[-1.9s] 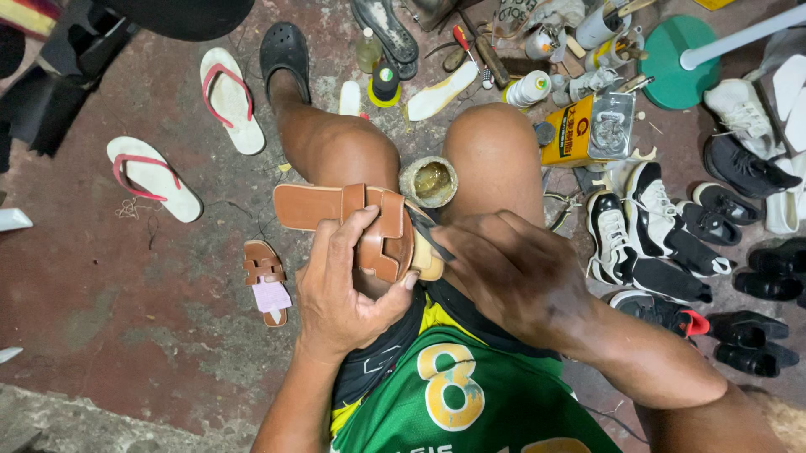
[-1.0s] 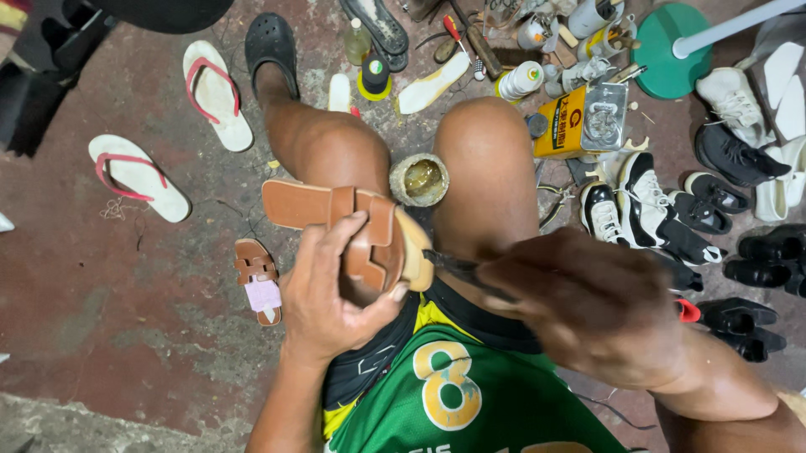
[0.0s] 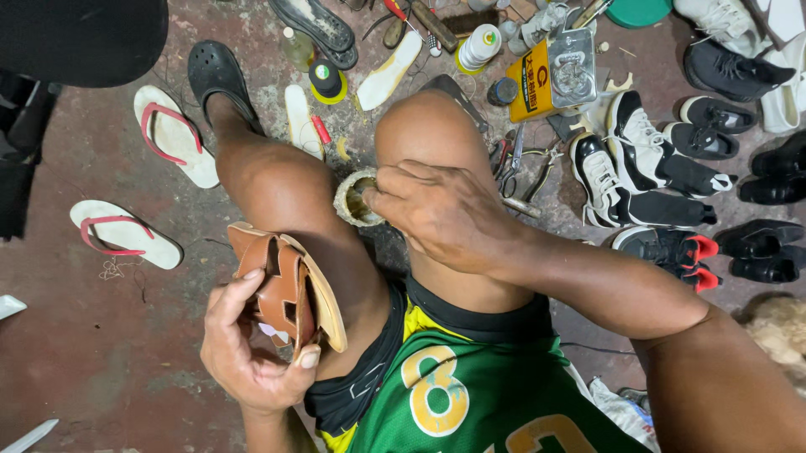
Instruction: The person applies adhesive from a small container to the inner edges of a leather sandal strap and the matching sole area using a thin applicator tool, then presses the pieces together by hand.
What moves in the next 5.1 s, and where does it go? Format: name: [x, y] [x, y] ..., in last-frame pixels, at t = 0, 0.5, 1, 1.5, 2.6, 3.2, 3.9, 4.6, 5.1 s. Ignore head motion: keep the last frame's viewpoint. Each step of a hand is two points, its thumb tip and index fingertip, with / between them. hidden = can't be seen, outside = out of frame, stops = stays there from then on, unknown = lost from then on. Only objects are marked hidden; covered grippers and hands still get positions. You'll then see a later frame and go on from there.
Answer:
brown leather sandal: [285, 284] [278, 288] [282, 291] [275, 293] [279, 277] [283, 265] [269, 267] [255, 273] [253, 275]
thin black applicator tool: [366, 194] [367, 195] [399, 191] [428, 188] [376, 323] [331, 270] [381, 291] [351, 282] [336, 281]
left hand: [316, 341]/[250, 274] [307, 354]/[238, 282] [309, 362]/[240, 285] [317, 337]/[254, 273] [338, 304]/[264, 249] [360, 301]/[288, 246] [351, 306]/[272, 251] [352, 309]/[270, 252] [355, 308]/[276, 251]
right hand: [401, 228]/[371, 195] [387, 217]/[370, 198] [381, 214]/[381, 208] [453, 170]/[431, 165] [410, 326]/[394, 318] [358, 303]/[341, 276] [430, 316]/[395, 301] [411, 330]/[347, 292] [396, 325]/[338, 287]

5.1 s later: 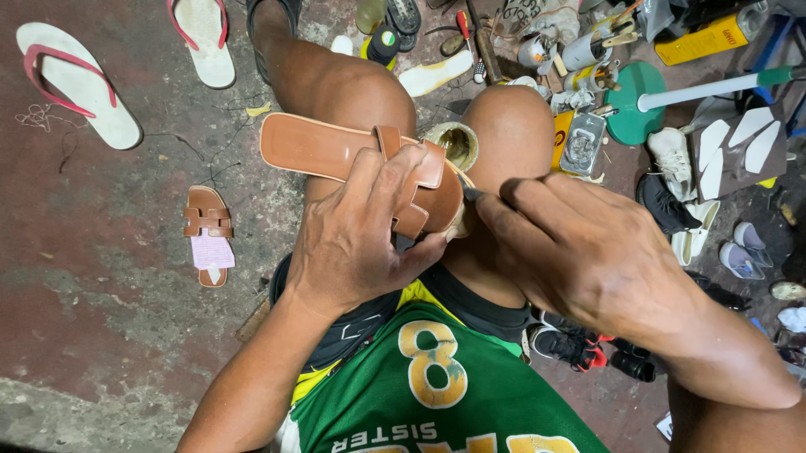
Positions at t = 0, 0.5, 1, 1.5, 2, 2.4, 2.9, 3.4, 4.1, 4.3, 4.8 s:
brown leather sandal: [368, 164] [373, 163] [387, 159] [402, 172] [400, 171] [394, 178] [408, 164] [401, 160] [393, 166] stops
thin black applicator tool: [474, 195] [481, 201] [492, 196] [615, 158] [493, 139] [487, 136] [537, 159] [714, 248] [492, 220] [475, 222] [475, 219]
left hand: [443, 239]/[422, 146] [451, 236]/[430, 133] [447, 239]/[431, 145] [430, 239]/[408, 151] [424, 250]/[381, 164] [427, 256]/[363, 169] [439, 240]/[396, 151] [427, 231]/[419, 135] [435, 224]/[417, 133] [435, 221]/[415, 132] [438, 215]/[413, 128]
right hand: [510, 256]/[486, 198] [515, 266]/[495, 208] [512, 242]/[514, 217] [626, 176]/[652, 142] [513, 194]/[503, 132] [501, 183]/[490, 138] [567, 162]/[564, 137] [736, 208]/[715, 195] [510, 231]/[514, 195] [487, 233]/[490, 201] [498, 221]/[490, 199]

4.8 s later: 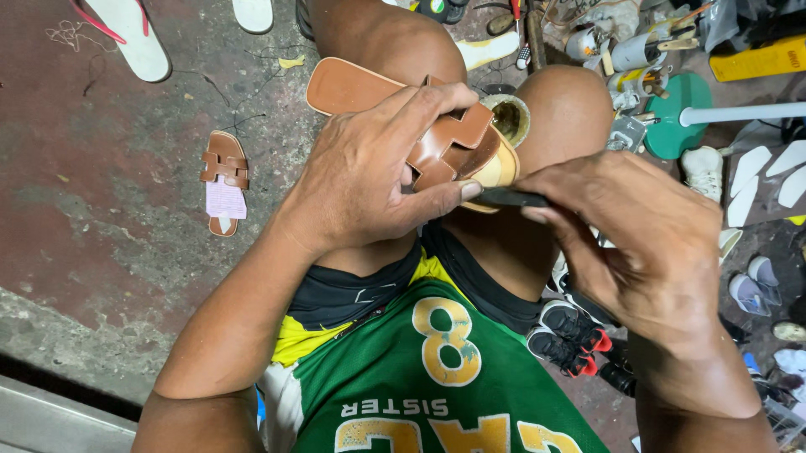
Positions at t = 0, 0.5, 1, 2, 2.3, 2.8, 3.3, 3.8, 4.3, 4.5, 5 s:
brown leather sandal: [428, 133] [428, 135] [432, 139] [436, 138] [434, 136] [440, 132] [462, 117] [467, 133] [445, 127] stops
thin black applicator tool: [514, 198] [526, 196] [507, 201] [485, 204] [512, 207] [489, 192] [517, 180] [561, 166] [543, 181] [542, 191] [540, 193]
left hand: [470, 192]/[462, 97] [471, 195]/[464, 95] [474, 193]/[472, 90] [480, 188]/[471, 94] [471, 187]/[466, 98] [479, 167]/[478, 77] [503, 144]/[479, 74] [483, 184]/[529, 70] [467, 166]/[485, 116] [473, 167]/[482, 113] [464, 166]/[485, 100]
right hand: [536, 204]/[536, 178] [568, 222]/[557, 195] [543, 229]/[505, 205] [510, 235]/[489, 212] [533, 229]/[524, 214] [513, 205]/[505, 191] [570, 197]/[542, 188] [591, 187]/[581, 179] [584, 206]/[568, 176] [585, 217]/[570, 185] [578, 207]/[572, 187]

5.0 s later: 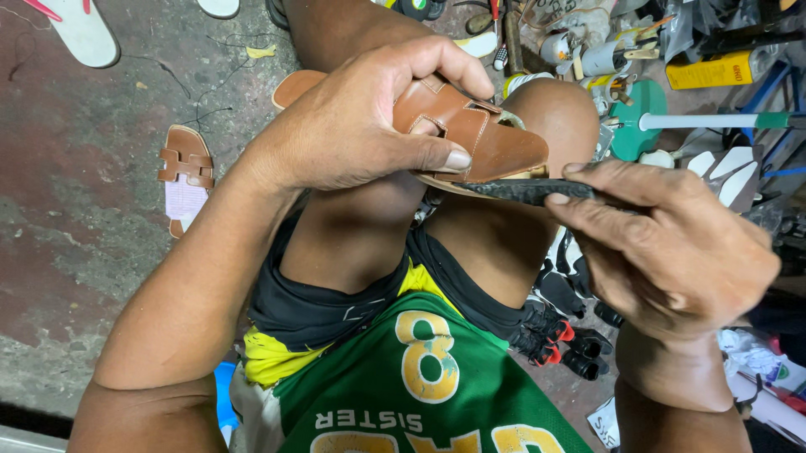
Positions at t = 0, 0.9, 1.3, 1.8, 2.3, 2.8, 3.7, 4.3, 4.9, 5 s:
brown leather sandal: [435, 116] [433, 121] [428, 125] [424, 129] [414, 134] [379, 138] [410, 139] [410, 134] [409, 136] [404, 138]
thin black applicator tool: [535, 190] [547, 205] [536, 205] [536, 211] [646, 226] [555, 129] [516, 130] [630, 173] [505, 205] [494, 189]
left hand: [457, 161]/[479, 93] [455, 172]/[486, 90] [452, 178]/[483, 95] [440, 187]/[482, 96] [418, 197]/[456, 110] [331, 134]/[368, 111] [431, 231]/[433, 124] [433, 194]/[424, 117] [447, 190]/[431, 123] [449, 193]/[432, 126]
right hand: [572, 205]/[569, 185] [566, 222]/[556, 214] [563, 220]/[552, 211] [571, 230]/[560, 218] [602, 258]/[604, 230] [556, 158]/[591, 134] [524, 137]/[540, 126] [674, 162]/[665, 154] [552, 238]/[543, 200] [530, 229]/[519, 191]

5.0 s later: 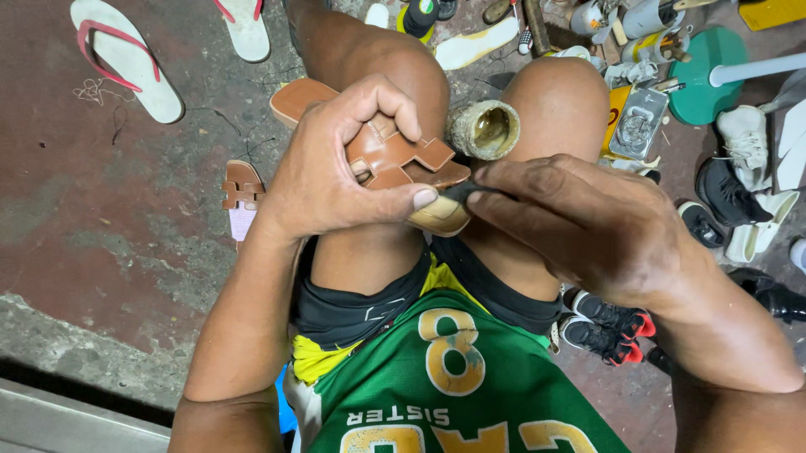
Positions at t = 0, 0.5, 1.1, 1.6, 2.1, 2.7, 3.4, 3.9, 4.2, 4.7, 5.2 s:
brown leather sandal: [380, 154] [381, 152] [377, 155] [382, 151] [393, 142] [391, 142] [384, 154] [382, 157] [378, 155] [377, 160] [376, 166]
thin black applicator tool: [463, 191] [473, 190] [514, 219] [538, 110] [546, 117] [554, 124] [597, 231] [470, 212] [454, 217] [453, 233] [458, 243]
left hand: [428, 198]/[406, 137] [425, 198]/[397, 141] [421, 215]/[403, 149] [392, 219]/[378, 143] [401, 220]/[382, 141] [396, 211]/[382, 133] [419, 219]/[407, 143] [419, 219]/[410, 144] [420, 221]/[408, 146] [418, 226]/[407, 153] [418, 233]/[406, 163]
right hand: [507, 225]/[485, 191] [493, 218]/[479, 193] [591, 231]/[564, 213] [574, 132]/[574, 104] [528, 132]/[536, 123] [589, 119]/[585, 104] [643, 230]/[630, 203] [538, 198]/[504, 182] [522, 219]/[497, 194] [557, 286]/[501, 236] [582, 287]/[503, 241]

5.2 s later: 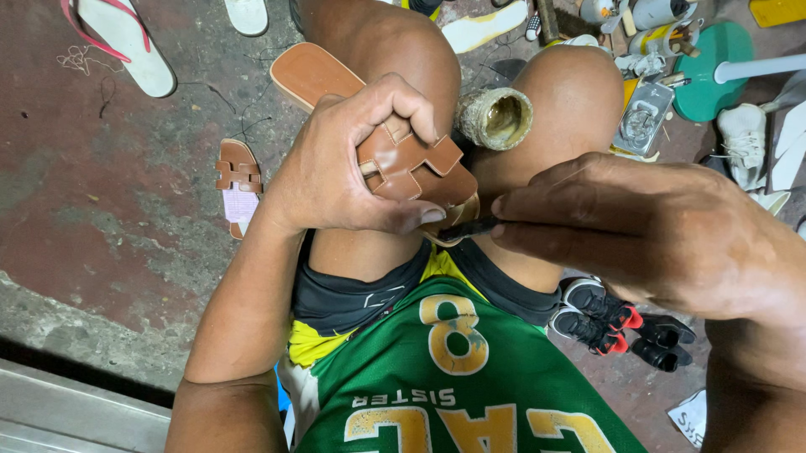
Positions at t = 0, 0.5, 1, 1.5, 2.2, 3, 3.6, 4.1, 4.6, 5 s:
brown leather sandal: [384, 146] [379, 144] [375, 143] [375, 140] [374, 137] [374, 135] [381, 134] [380, 135] [378, 128] [379, 126]
thin black applicator tool: [469, 228] [486, 201] [481, 191] [481, 182] [474, 194] [485, 195] [484, 203] [596, 209] [516, 92] [498, 100]
left hand: [425, 217]/[417, 143] [433, 213]/[418, 136] [427, 213]/[412, 137] [425, 207]/[406, 137] [424, 200]/[406, 136] [422, 200]/[403, 129] [428, 201]/[409, 127] [415, 198]/[397, 122] [394, 193]/[378, 111] [389, 193]/[375, 107]
right hand: [595, 276]/[517, 226] [578, 260]/[527, 237] [555, 253]/[512, 219] [539, 232]/[515, 199] [527, 251]/[505, 221] [531, 244]/[505, 229] [552, 271]/[524, 232] [652, 195]/[653, 185] [542, 139]/[519, 103] [528, 122]/[506, 96]

